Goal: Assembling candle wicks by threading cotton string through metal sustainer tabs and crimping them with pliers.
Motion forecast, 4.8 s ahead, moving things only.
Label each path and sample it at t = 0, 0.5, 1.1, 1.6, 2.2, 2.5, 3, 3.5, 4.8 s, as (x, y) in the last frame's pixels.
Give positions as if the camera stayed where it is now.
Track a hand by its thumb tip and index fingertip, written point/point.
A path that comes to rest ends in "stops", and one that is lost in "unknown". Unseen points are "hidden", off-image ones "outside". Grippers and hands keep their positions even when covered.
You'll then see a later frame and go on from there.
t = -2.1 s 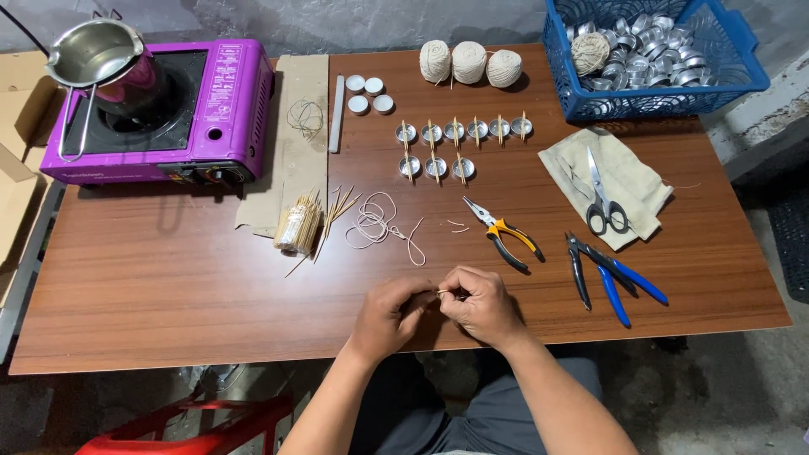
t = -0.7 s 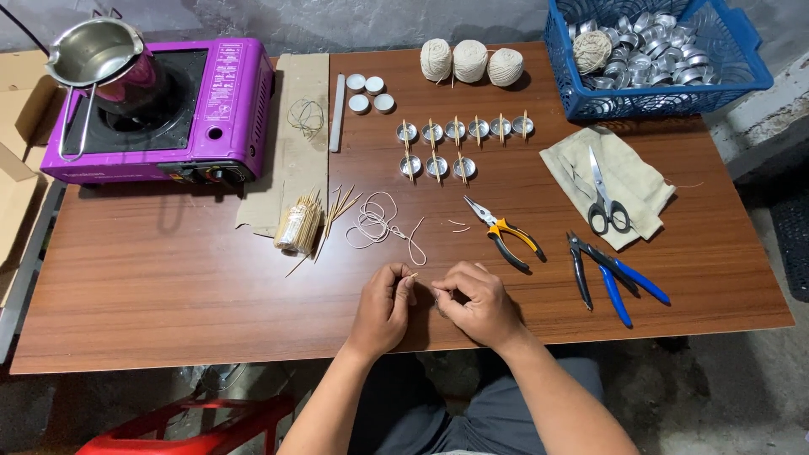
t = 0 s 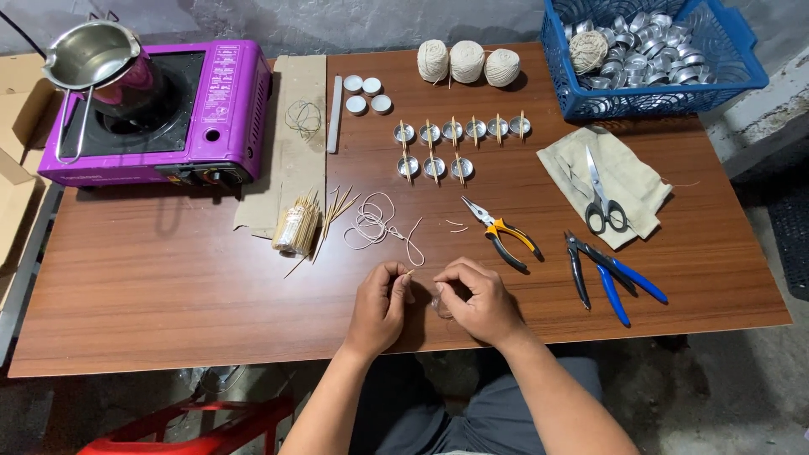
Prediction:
short cotton wick piece: (410, 274) (418, 277) (425, 281) (424, 281) (425, 282) (425, 280) (426, 282) (426, 283) hidden
thin metal wire coil: (440, 307) (442, 314) (437, 303) hidden hidden hidden hidden (442, 304) (450, 332)
left hand: (407, 277)/(411, 279) (414, 280)/(417, 280) (420, 285)/(422, 284) (419, 285)/(422, 281) (420, 285)/(423, 283) (419, 285)/(423, 280) (421, 289)/(424, 280) (423, 288)/(421, 283) (416, 289)/(433, 290)
right hand: (440, 283)/(436, 280) (429, 284)/(427, 281) (432, 283)/(426, 286) (430, 284)/(424, 286) (431, 285)/(424, 288) (430, 288)/(424, 290) (437, 287)/(430, 292) (436, 284)/(430, 285) (428, 296)/(440, 302)

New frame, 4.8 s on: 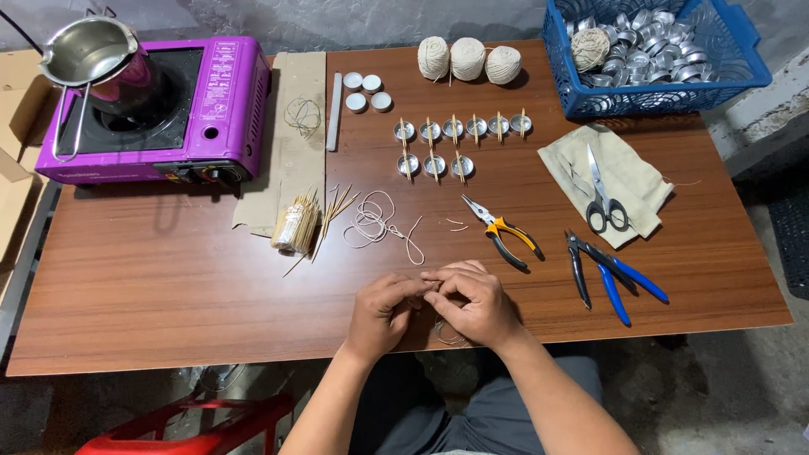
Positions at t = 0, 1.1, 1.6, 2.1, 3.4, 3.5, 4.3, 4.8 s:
left hand: (416, 288)/(433, 289) (422, 293)/(422, 287) (424, 293)/(422, 277) (426, 293)/(424, 276) (421, 281)/(417, 297) (419, 282)/(417, 294) (421, 284)/(422, 292) (419, 284)/(423, 293)
right hand: (428, 295)/(440, 302) (426, 293)/(423, 282) (432, 291)/(429, 289) (434, 289)/(431, 289) (434, 283)/(431, 284) stops

